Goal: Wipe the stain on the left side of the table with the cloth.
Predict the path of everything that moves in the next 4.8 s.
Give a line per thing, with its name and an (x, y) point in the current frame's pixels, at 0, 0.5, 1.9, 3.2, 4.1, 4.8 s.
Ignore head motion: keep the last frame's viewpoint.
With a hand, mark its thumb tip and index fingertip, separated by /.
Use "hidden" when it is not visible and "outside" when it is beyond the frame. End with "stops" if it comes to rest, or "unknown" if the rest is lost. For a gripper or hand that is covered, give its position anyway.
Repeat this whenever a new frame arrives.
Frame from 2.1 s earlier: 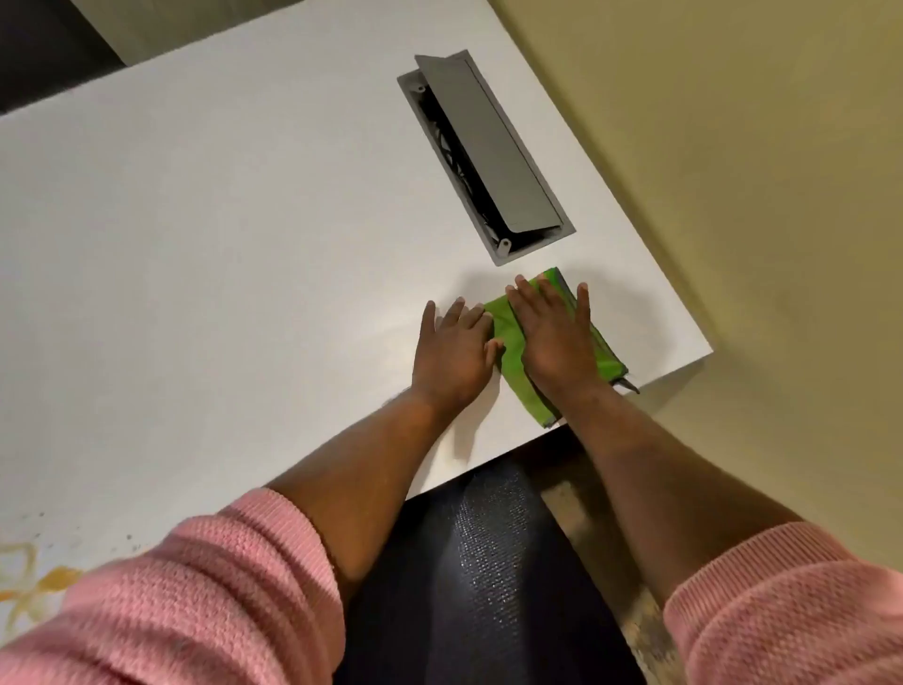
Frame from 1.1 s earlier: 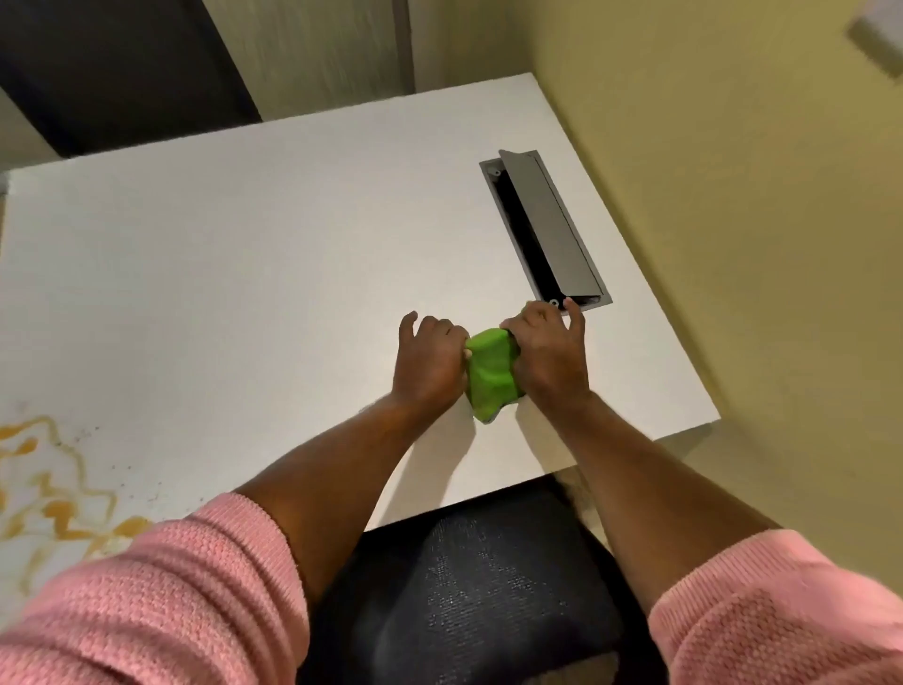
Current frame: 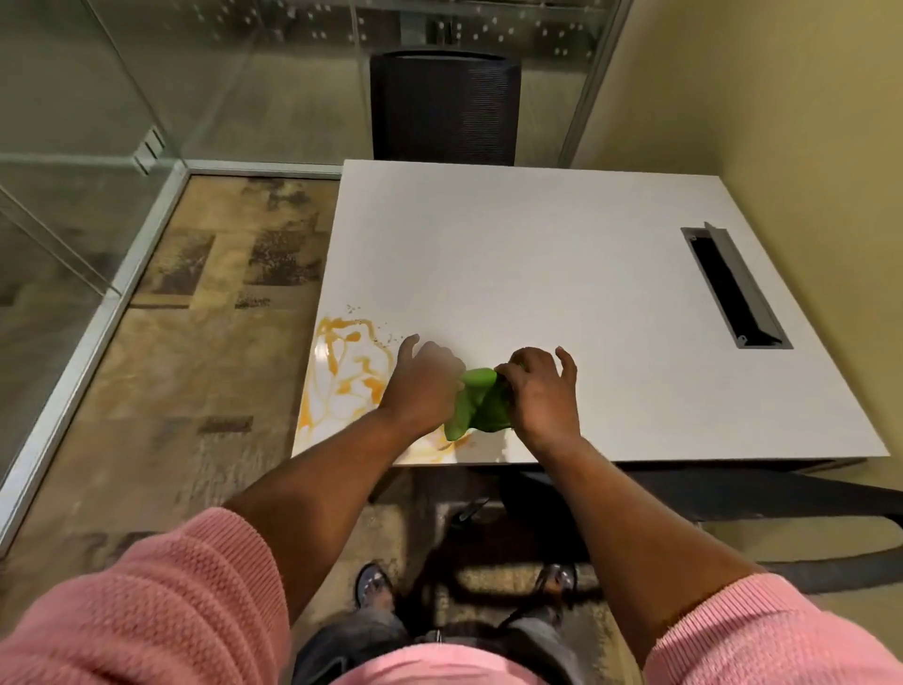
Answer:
green cleaning cloth: (478, 400) (441, 463) (455, 417) (437, 401) (403, 439) (378, 443)
left hand: (453, 384)/(458, 378) (420, 442)/(427, 432) (437, 429)/(440, 398) (466, 398)/(447, 366) (430, 434)/(406, 403) (400, 429)/(367, 414)
right hand: (512, 406)/(500, 384) (481, 463)/(471, 433) (445, 424)/(456, 395) (497, 390)/(507, 367) (452, 409)/(458, 381) (425, 416)/(424, 388)

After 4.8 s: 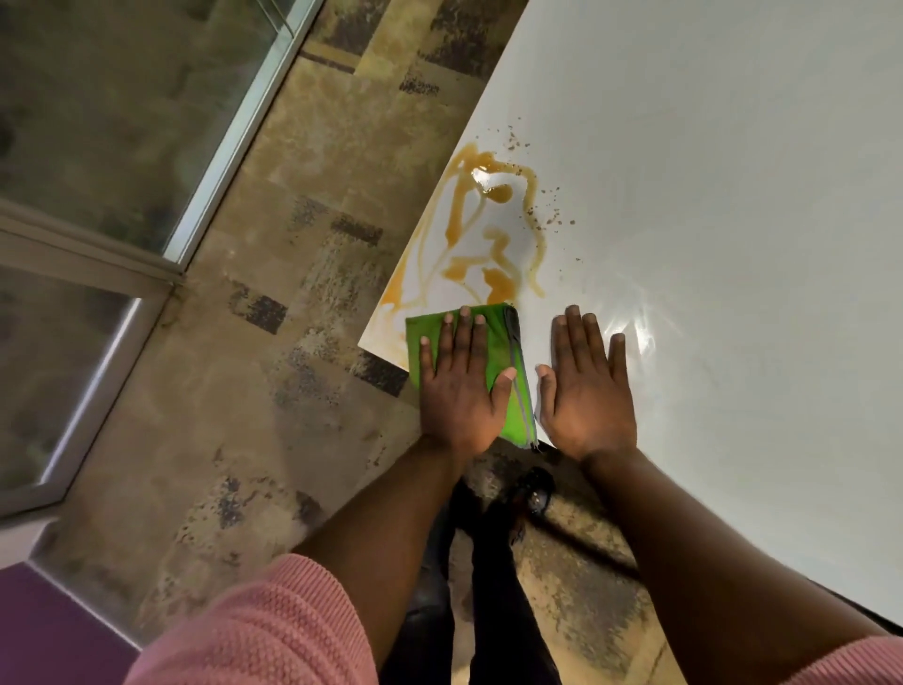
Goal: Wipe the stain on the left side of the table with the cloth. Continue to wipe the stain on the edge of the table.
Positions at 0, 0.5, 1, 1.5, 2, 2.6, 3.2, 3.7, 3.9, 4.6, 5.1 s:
green cleaning cloth: (468, 370) (468, 370) (422, 347) (390, 333) (397, 317) (442, 341) (437, 339) (431, 337) (432, 340) (522, 369) (541, 364)
left hand: (506, 367)/(470, 323) (494, 376)/(437, 374) (445, 348)/(393, 361) (401, 327)/(355, 323) (428, 307)/(389, 277) (474, 348)/(446, 304) (412, 335)/(417, 304) (409, 338)/(414, 301) (403, 330)/(409, 309) (512, 312)/(516, 298) (441, 374)/(453, 324)
right hand: (550, 365)/(569, 320) (545, 367)/(568, 321) (545, 366)/(568, 320) (543, 367)/(565, 320) (543, 365)/(564, 321) (541, 364)/(561, 319) (457, 363)/(474, 328) (453, 368)/(482, 329) (463, 367)/(481, 344) (587, 382)/(598, 357) (503, 362)/(526, 317)

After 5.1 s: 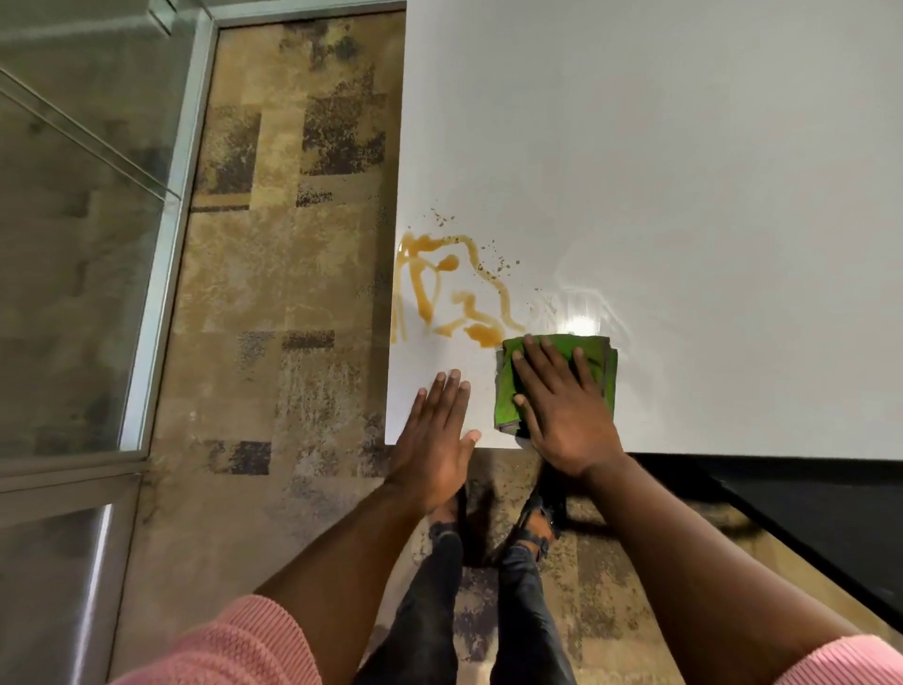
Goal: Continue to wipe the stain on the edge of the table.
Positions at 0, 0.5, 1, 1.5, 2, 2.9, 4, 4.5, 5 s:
green cleaning cloth: (555, 384) (543, 363) (549, 328) (550, 358) (534, 321) (486, 348) (504, 346) (534, 259) (519, 263)
left hand: (474, 431)/(464, 384) (469, 398)/(449, 345) (470, 398)/(451, 345) (471, 397)/(459, 352) (469, 397)/(454, 348) (448, 429)/(419, 385) (465, 420)/(445, 374) (459, 362)/(440, 314) (461, 358)/(443, 311)
right hand: (524, 397)/(523, 351) (512, 374)/(523, 328) (514, 335)/(527, 289) (518, 364)/(529, 316) (503, 336)/(509, 289) (450, 366)/(448, 320) (472, 368)/(474, 320) (499, 270)/(510, 224) (485, 282)/(493, 235)

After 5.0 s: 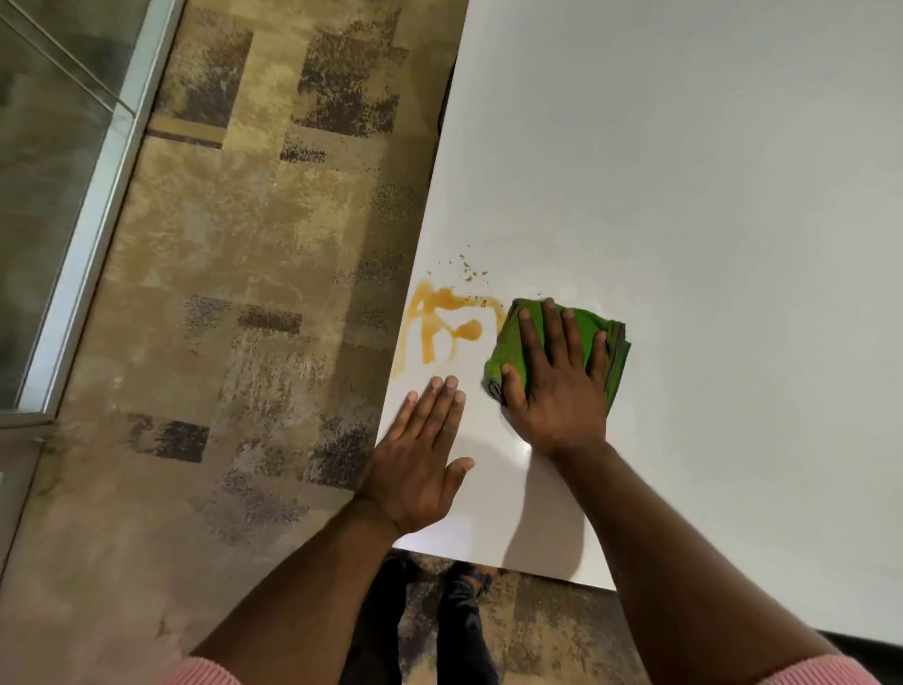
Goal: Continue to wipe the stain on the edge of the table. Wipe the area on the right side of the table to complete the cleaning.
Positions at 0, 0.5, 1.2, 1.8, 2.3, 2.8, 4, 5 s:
green cleaning cloth: (557, 354) (494, 293) (432, 333) (425, 409) (426, 367) (436, 329) (405, 466) (437, 528)
left hand: (467, 454)/(455, 391) (468, 454)/(454, 392) (403, 431)/(404, 399) (434, 400)/(403, 356) (476, 357)/(422, 314) (444, 307)/(395, 282) (397, 458)/(361, 442) (470, 539)/(406, 544)
right hand: (513, 367)/(533, 312) (448, 306)/(462, 250) (384, 352)/(387, 298) (478, 398)/(489, 341) (501, 401)/(510, 352) stops

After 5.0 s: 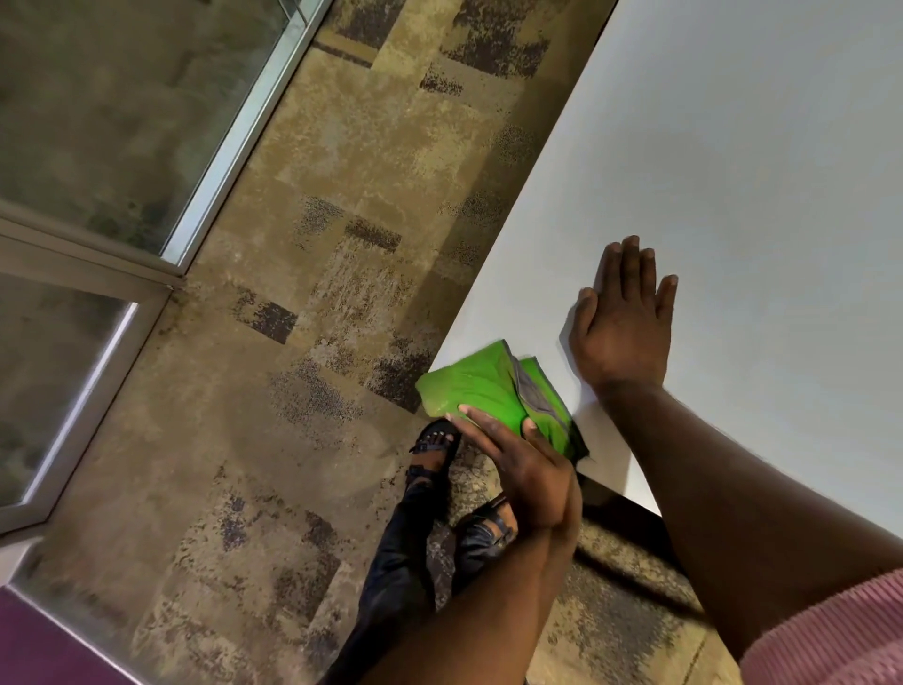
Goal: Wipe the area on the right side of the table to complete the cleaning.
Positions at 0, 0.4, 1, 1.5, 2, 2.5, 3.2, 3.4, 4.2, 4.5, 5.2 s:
green cleaning cloth: (501, 398) (540, 412) (557, 385) (545, 409) (585, 432) (691, 466) (587, 356) (564, 402) (559, 422) (595, 455) outside
left hand: (530, 418)/(467, 403) (561, 440)/(514, 412) (509, 342)/(504, 296) (509, 311)/(523, 269) (505, 307)/(521, 266) (509, 309)/(522, 265) (510, 312)/(522, 269) (515, 318)/(530, 275) (543, 401)/(549, 369) (588, 430)/(592, 397) outside
right hand: (595, 292)/(625, 247) (602, 291)/(625, 250) (575, 357)/(608, 310) (493, 404)/(549, 355) (544, 456)/(581, 396) (649, 449)/(712, 414) (551, 346)/(598, 306) (524, 395)/(569, 348) (601, 448)/(611, 425) (658, 508)/(673, 464) outside

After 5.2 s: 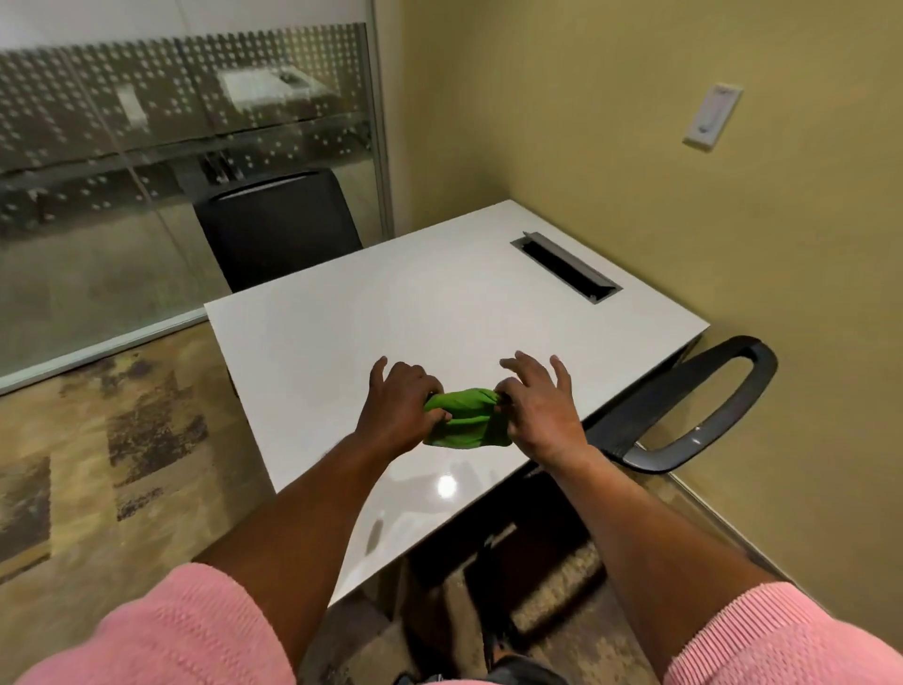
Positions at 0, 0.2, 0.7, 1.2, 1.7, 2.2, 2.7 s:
green cleaning cloth: (468, 418) (487, 399) (545, 358) (626, 329) (647, 324) (645, 325) (631, 329)
left hand: (450, 410)/(439, 400) (468, 391)/(458, 380) (533, 347)/(521, 341) (617, 324)/(602, 320) (639, 316)/(627, 320) (631, 319)/(622, 324) (629, 330)/(606, 313)
right hand: (511, 417)/(504, 401) (527, 391)/(521, 380) (586, 346)/(578, 337) (659, 319)/(646, 309) (676, 312)/(665, 306) (665, 315)/(651, 312) (638, 320)/(629, 303)

